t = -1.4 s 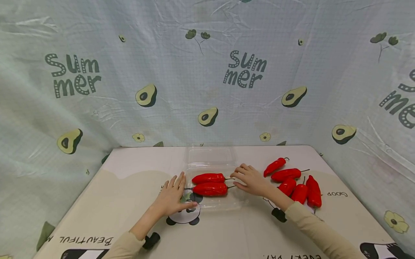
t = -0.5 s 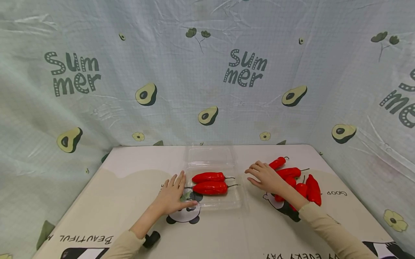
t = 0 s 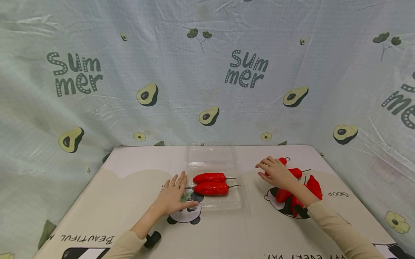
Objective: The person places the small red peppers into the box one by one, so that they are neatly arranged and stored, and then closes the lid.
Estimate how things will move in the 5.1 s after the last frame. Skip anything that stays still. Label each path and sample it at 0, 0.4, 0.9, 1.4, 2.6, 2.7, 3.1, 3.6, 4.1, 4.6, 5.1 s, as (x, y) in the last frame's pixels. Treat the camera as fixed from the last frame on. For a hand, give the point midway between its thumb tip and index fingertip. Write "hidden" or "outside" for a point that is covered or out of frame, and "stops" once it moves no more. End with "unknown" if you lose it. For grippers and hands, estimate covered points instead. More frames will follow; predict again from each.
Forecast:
right hand: (255, 171) (267, 166) (277, 162) (281, 161) (279, 163) stops

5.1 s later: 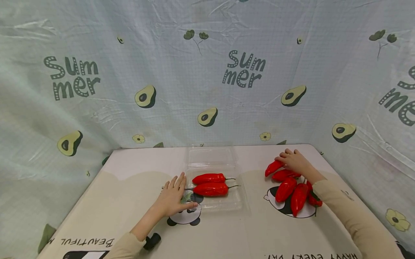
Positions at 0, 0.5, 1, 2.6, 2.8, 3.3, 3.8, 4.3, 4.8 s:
small red pepper with curved stem: (275, 167) (272, 170) (268, 172) (259, 169) (256, 170) (252, 171) (247, 173) (245, 173) (239, 172)
right hand: (277, 163) (273, 167) (269, 169) (263, 169) (261, 170) (257, 172) (252, 173) (248, 174) (243, 173)

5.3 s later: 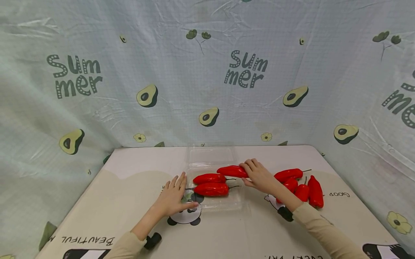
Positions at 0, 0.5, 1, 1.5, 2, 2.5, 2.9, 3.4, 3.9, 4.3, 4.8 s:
small red pepper with curved stem: (233, 171) (229, 175) (223, 182) (218, 187) (216, 190) (214, 193) (213, 196) (214, 200) stops
right hand: (238, 172) (235, 175) (228, 182) (223, 187) (219, 192) (217, 194) (215, 194) (216, 195) (217, 195) (220, 193) (230, 187)

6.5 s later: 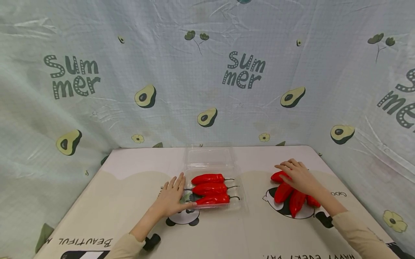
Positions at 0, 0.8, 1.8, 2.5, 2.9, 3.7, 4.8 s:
right hand: (275, 172) (288, 166) (289, 171) stops

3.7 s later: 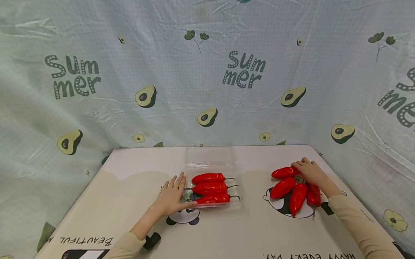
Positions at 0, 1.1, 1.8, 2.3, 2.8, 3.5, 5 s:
small red pepper with straight stem: (286, 173) (282, 171) (271, 171) (261, 171) (253, 172) (244, 174) (229, 174)
right hand: (291, 172) (288, 170) (278, 170) (268, 170) (260, 172) (251, 174) (234, 174)

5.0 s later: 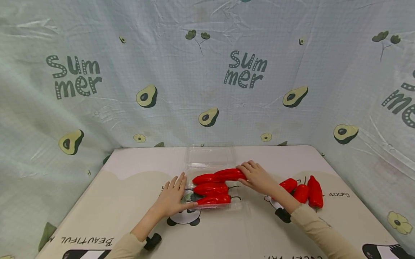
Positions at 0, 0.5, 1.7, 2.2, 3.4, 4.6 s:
small red pepper with straight stem: (230, 175) (224, 176) (214, 174) (212, 172) stops
right hand: (235, 175) (229, 176) (218, 174) stops

